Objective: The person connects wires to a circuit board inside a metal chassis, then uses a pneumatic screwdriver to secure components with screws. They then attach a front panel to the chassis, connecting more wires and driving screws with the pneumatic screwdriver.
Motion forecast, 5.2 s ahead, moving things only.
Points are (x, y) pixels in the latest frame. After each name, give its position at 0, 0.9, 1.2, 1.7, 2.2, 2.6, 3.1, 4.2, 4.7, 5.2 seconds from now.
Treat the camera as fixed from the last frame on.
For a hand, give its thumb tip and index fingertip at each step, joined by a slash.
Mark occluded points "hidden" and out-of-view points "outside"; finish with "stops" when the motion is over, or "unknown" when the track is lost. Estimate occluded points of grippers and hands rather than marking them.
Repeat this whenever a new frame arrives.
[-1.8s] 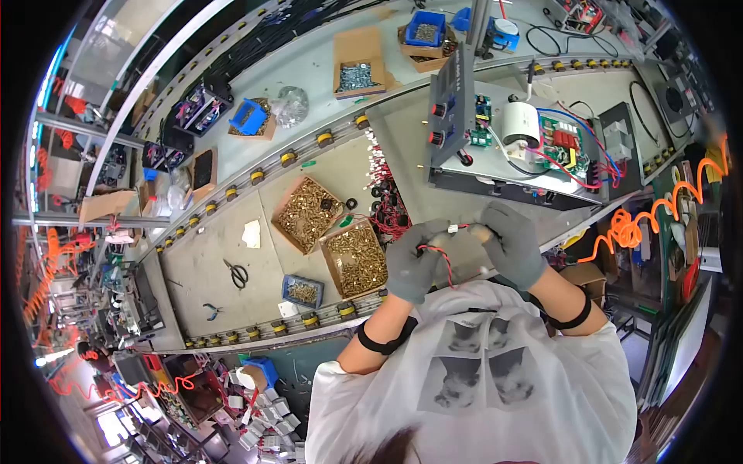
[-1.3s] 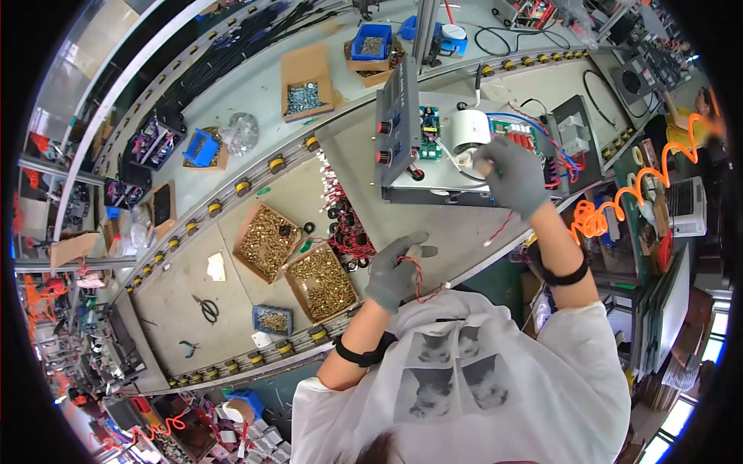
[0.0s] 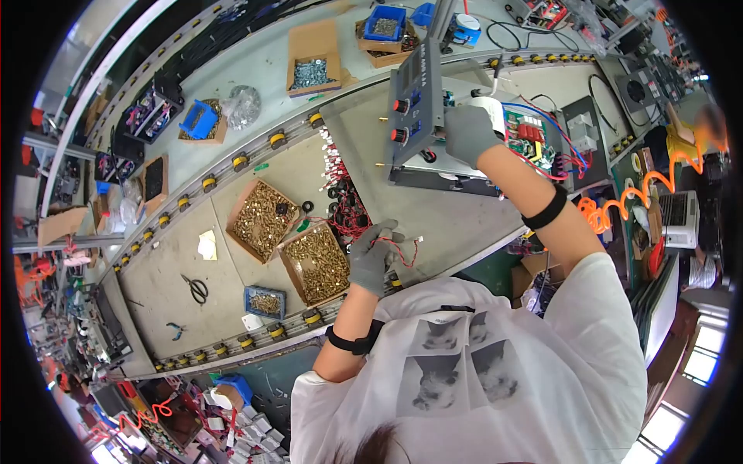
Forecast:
twisted red wire with white connectors: hidden (464, 170) (454, 190) (455, 163) (471, 164) (448, 193) (497, 180) (495, 120) stops
black ring with twisted red wire: (401, 253) (420, 246) (420, 240) (437, 274) (419, 266) (423, 260) (430, 265) (429, 249) (420, 255) (408, 260)
left hand: (387, 232)/(392, 224) (409, 230)/(414, 221) (396, 236)/(401, 225) (434, 268)/(449, 255) (428, 244)/(433, 236) (419, 231)/(419, 214) (443, 242)/(446, 247) (434, 223)/(444, 232) (422, 231)/(430, 235) (409, 233)/(420, 239)
right hand: (452, 135)/(449, 133) (458, 184)/(468, 170) (467, 247)/(467, 240) (435, 204)/(448, 183) (470, 187)/(482, 183) (440, 237)/(444, 238) (476, 208)/(468, 214) (541, 164)/(539, 161) stops

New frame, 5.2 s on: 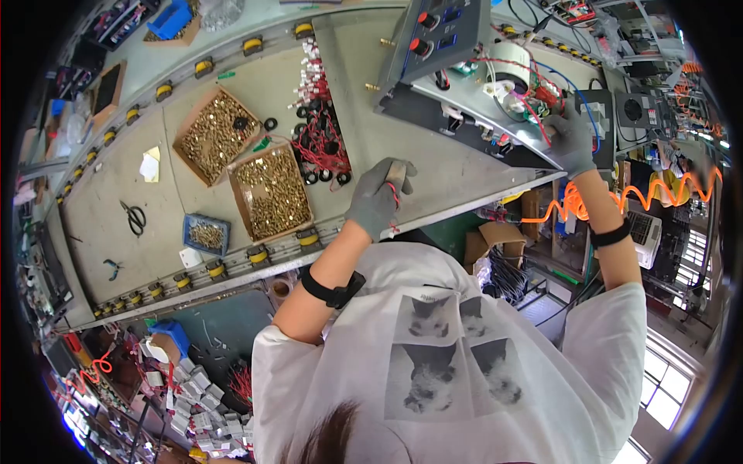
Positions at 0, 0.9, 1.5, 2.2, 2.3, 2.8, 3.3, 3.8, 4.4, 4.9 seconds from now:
open metal chassis with circuit boards: (499, 90) (499, 90) (506, 92) (507, 83) (495, 85) (403, 87) (374, 94) stops
twisted red wire with white connectors: (522, 66) (554, 96) (611, 55) (611, 55) (611, 55) (611, 55) outside (370, 27) stops
black ring with twisted red wire: (395, 197) (382, 187) (489, 136) (367, 90) (321, 178) (281, 244) (306, 301) (447, 179) (430, 167) (437, 147)
white sleeved lead with black tip: hidden hidden hidden hidden hidden hidden (488, 126) (439, 117) (437, 109) (435, 102)
white sleeved lead with black tip: (534, 31) (534, 31) (534, 31) (534, 31) (534, 31) (534, 31) (534, 31) (422, 99) (486, 110) (489, 98)
left hand: (402, 164)/(412, 175) (388, 157)/(394, 155) (461, 77)/(440, 55) (398, 50)/(399, 31) (363, 131)/(349, 100) (271, 195)/(265, 166) (276, 288)/(252, 265) (446, 144)/(427, 116) (450, 131)/(434, 107) (439, 118)/(425, 109)
right hand: (549, 128)/(548, 124) (476, 73)/(471, 72) (610, 114)/(605, 98) (533, 213)/(544, 203) (478, 225)/(492, 204) (478, 152)/(503, 142) (602, 10)/outside (457, 113)/(452, 96) (506, 127)/(495, 120) (416, 122)/(407, 117)

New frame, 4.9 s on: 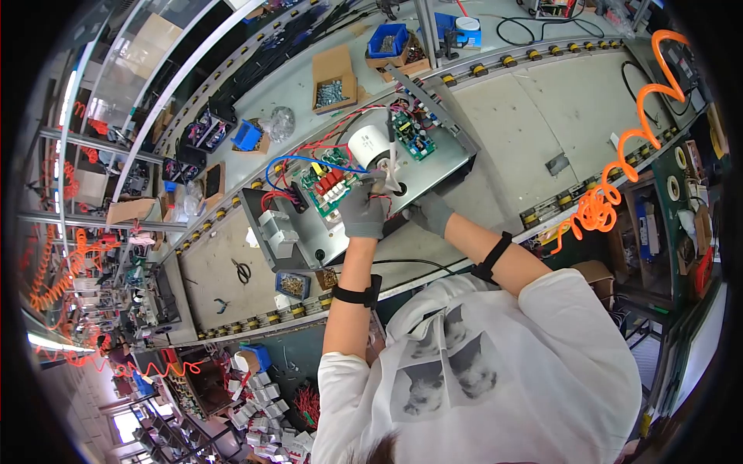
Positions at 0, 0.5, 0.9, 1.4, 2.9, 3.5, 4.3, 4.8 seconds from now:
black ring with twisted red wire: (387, 205) (415, 262) (428, 265) (380, 177) (414, 201) stops
black power cable: (406, 261) (406, 261) (406, 261) (406, 261) (422, 241) (316, 200) (329, 192) (361, 204)
white sleeved lead with black tip: (376, 175) (376, 183) (376, 183) (376, 176) (353, 193) (353, 193) (353, 193) hidden
white sleeved lead with black tip: (392, 153) (392, 153) (392, 153) (383, 162) (350, 205) stops
left hand: (382, 185)/(377, 181) (417, 235)/(400, 208) (427, 241)/(430, 231) (368, 187)/(362, 167) (352, 275)/(347, 271) (316, 257)/(312, 249) (318, 245)/(312, 246) (409, 197)/(390, 168)
right hand: (406, 188)/(401, 185) (419, 234)/(417, 240) (413, 238)/(401, 240) (392, 192)/(388, 173) (452, 225)/(438, 200) (220, 175)/(220, 149) (335, 122)/(337, 114) (410, 152)/(410, 147)

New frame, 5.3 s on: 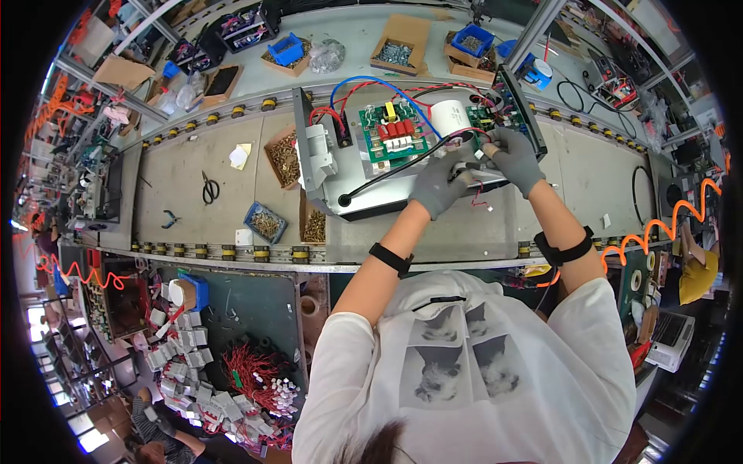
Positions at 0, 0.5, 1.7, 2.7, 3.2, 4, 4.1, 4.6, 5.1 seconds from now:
white sleeved lead with black tip: (490, 174) (490, 174) (490, 174) (490, 174) (490, 174) (490, 174) (490, 174) (490, 174) (517, 166)
left hand: (464, 173)/(461, 162) (464, 157)/(464, 155) (461, 165)/(461, 160) (461, 164)/(459, 167) (443, 180)/(439, 171) (359, 204)/(361, 186) (361, 207)/(363, 186) (362, 207)/(355, 180) (463, 154)/(452, 138)
right hand: (485, 147)/(485, 142) (480, 163)/(482, 157) (495, 146)/(497, 140) (496, 148)/(498, 144) (495, 148)/(495, 142) (499, 155)/(496, 146) (485, 149)/(475, 129) (486, 171)/(480, 152) (495, 181)/(494, 170)

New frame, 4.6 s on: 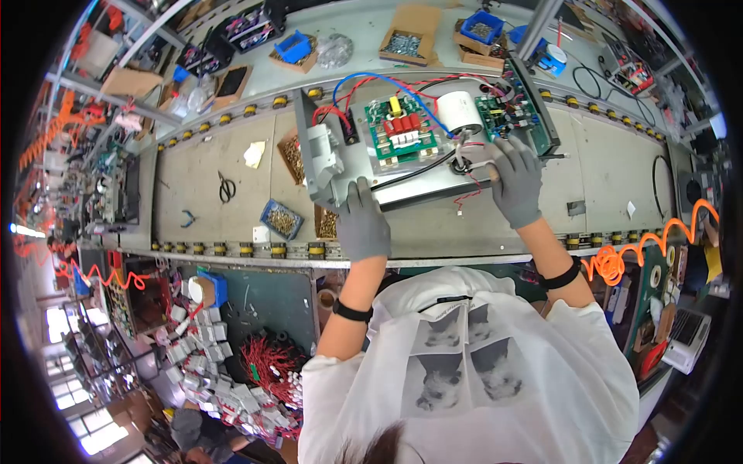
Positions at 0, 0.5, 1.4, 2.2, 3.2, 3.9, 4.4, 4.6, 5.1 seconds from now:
red pneumatic screwdriver: hidden hidden hidden (545, 277) (615, 242) (581, 211) (587, 214) (596, 209) (588, 177)
white sleeved lead with black tip: (460, 148) (462, 143) (459, 131) (459, 131) (459, 131) (459, 131) (459, 131) (459, 131) (430, 176)
white sleeved lead with black tip: (481, 165) (514, 160) (475, 199) stops
left hand: (371, 205)/(362, 179) (471, 149)/(460, 132) (428, 216)/(435, 199) (334, 220)/(332, 218) (315, 217)/(317, 214) (446, 214)/(461, 212) (466, 206)/(470, 208) (451, 161)/(459, 161) (387, 154)/(403, 160)
right hand: (496, 165)/(488, 146) (507, 176)/(506, 163) (528, 211)/(527, 211) (530, 275)/(534, 271) (643, 238)/(634, 225) (625, 212)/(609, 187) (622, 219)/(607, 194) (638, 213)/(624, 185) (623, 167)/(609, 145)

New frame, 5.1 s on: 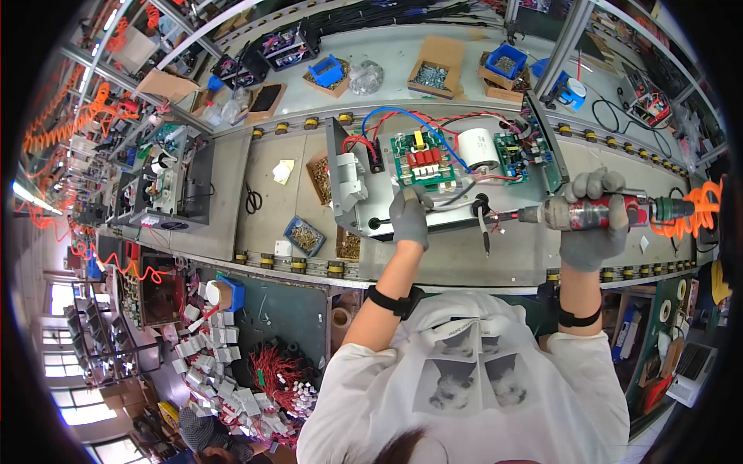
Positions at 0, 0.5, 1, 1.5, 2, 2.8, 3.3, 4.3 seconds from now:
red pneumatic screwdriver: (586, 213) (462, 131) (433, 131) (405, 134) (401, 129) (544, 185) (543, 187) (591, 194)
white sleeved lead with black tip: (447, 208) (444, 200) (438, 197) (434, 197) (417, 204) stops
white sleeved lead with black tip: (484, 230) (484, 230) (484, 230) (484, 230) (484, 230) (484, 230) (484, 230) (478, 210)
left hand: (409, 185)/(424, 191) (416, 193)/(424, 204) (418, 195)/(427, 204) (417, 195)/(427, 204) (415, 220)/(416, 208) (447, 209)/(441, 190) (452, 214)/(442, 189) (482, 220)/(478, 207)
right hand: (620, 204)/(608, 183) (440, 131)/(440, 120) (406, 140)/(405, 128) (379, 149)/(383, 137) (374, 144)/(375, 134) (557, 166)/(553, 152) (555, 166)/(550, 153) (620, 175)/(613, 163)

